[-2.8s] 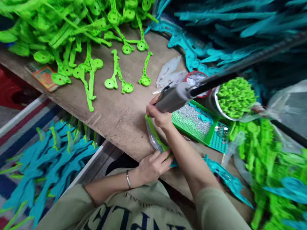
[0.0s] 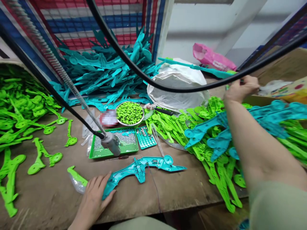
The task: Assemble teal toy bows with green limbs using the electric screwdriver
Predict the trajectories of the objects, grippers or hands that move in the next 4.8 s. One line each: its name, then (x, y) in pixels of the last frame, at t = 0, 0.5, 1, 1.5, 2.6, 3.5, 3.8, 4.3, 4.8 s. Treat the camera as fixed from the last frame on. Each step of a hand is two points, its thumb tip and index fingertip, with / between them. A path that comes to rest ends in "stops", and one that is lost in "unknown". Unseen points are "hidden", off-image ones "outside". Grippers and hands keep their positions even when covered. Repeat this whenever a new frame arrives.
teal bow with two green limbs: (204, 69) (220, 60) (241, 78) (260, 129) outside outside outside (87, 220) (97, 209)
left hand: (113, 187)/(112, 173) (111, 187)/(110, 173) (162, 152)/(162, 143) (170, 92)/(175, 95) outside/(67, 226) outside outside outside outside/(73, 217)
right hand: (236, 78)/(231, 74) (268, 72)/(270, 64) outside outside outside outside outside outside/(141, 229) outside/(145, 225)

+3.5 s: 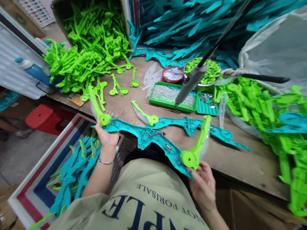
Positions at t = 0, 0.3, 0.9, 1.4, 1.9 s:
teal bow with two green limbs: (146, 136) (147, 134) (143, 128) (150, 127) (152, 126)
left hand: (98, 118)/(106, 116) (100, 113)/(110, 112) (136, 124)/(130, 120) (149, 129)/(139, 119) (151, 119)/(143, 117)
right hand: (193, 171)/(194, 162) (177, 170)/(179, 159) (171, 162)/(173, 157) (175, 161)/(177, 157) (177, 162)/(178, 158)

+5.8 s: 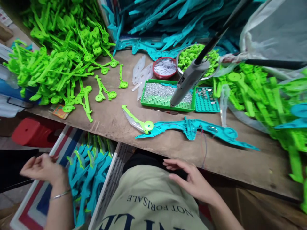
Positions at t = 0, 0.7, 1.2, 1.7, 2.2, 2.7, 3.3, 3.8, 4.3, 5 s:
teal bow body with loose wires: (190, 127) (189, 126) (178, 129) (174, 129) (174, 129) (175, 129) (175, 127) (168, 126) (167, 126) (168, 120)
right hand: (168, 174)/(163, 162) (203, 149)/(199, 145) (180, 133)/(177, 132) (165, 127)/(163, 129) (165, 127)/(162, 130) (167, 128)/(161, 129) (167, 131)/(159, 128) (208, 143)/(203, 142) (188, 152)/(187, 155) (202, 146)/(193, 139)

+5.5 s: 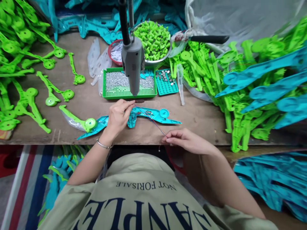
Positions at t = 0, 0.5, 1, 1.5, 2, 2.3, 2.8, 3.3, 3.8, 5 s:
teal bow body with loose wires: (132, 116) (132, 116) (128, 118) (123, 117) (122, 114) (122, 115) (122, 116) (122, 119) (122, 119) (116, 122)
green bow limb: hidden hidden hidden hidden hidden (240, 116) (240, 128) (183, 121) (171, 116) (163, 119)
left hand: (133, 105)/(136, 101) (149, 135)/(158, 127) (154, 123)/(160, 118) (158, 125)/(158, 121) (146, 120)/(144, 114) (144, 121)/(143, 115) (144, 122)/(146, 118) (152, 130)/(154, 122) (146, 127)/(151, 125) (142, 132)/(144, 128)
right hand: (164, 140)/(163, 143) (176, 109)/(178, 108) (164, 117)/(168, 117) (158, 119)/(162, 117) (223, 100)/(218, 100) (234, 120)/(237, 119) (242, 111)/(246, 115) (182, 125)/(177, 121) (170, 120)/(164, 118) (157, 127)/(156, 123)

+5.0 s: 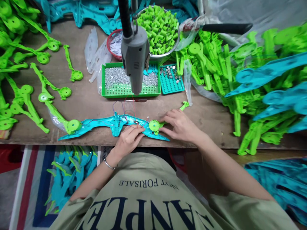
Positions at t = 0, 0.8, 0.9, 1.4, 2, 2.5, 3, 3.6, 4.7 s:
green bow limb: (166, 120) (168, 121) (168, 121) (167, 121) (167, 121) (167, 120) (170, 119) (171, 116) (174, 114)
left hand: (144, 134)/(146, 130) (157, 133)/(169, 121) (161, 135)/(168, 128) (164, 135)/(164, 128) (161, 134)/(168, 124) (161, 133)/(168, 121) (164, 133)/(167, 122) (168, 137)/(176, 132) (163, 125)/(167, 123)
right hand: (159, 129)/(159, 124) (167, 117)/(175, 108) (169, 117)/(174, 106) (167, 118)/(165, 109) (167, 117)/(164, 112) (168, 117)/(165, 111) (173, 121)/(165, 111) (183, 125)/(169, 114) (182, 113)/(178, 115)

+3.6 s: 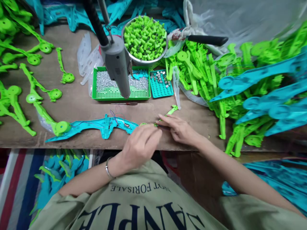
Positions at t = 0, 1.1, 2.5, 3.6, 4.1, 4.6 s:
left hand: (154, 140)/(162, 136) (153, 129)/(157, 127) (156, 130)/(158, 129) (151, 126)/(155, 121) (151, 130)/(148, 128) (146, 127)/(147, 129)
right hand: (171, 128)/(157, 118) (171, 117)/(167, 119) (173, 114)/(169, 116) (175, 117)/(170, 117) (157, 125)/(153, 127) (154, 125)/(153, 127)

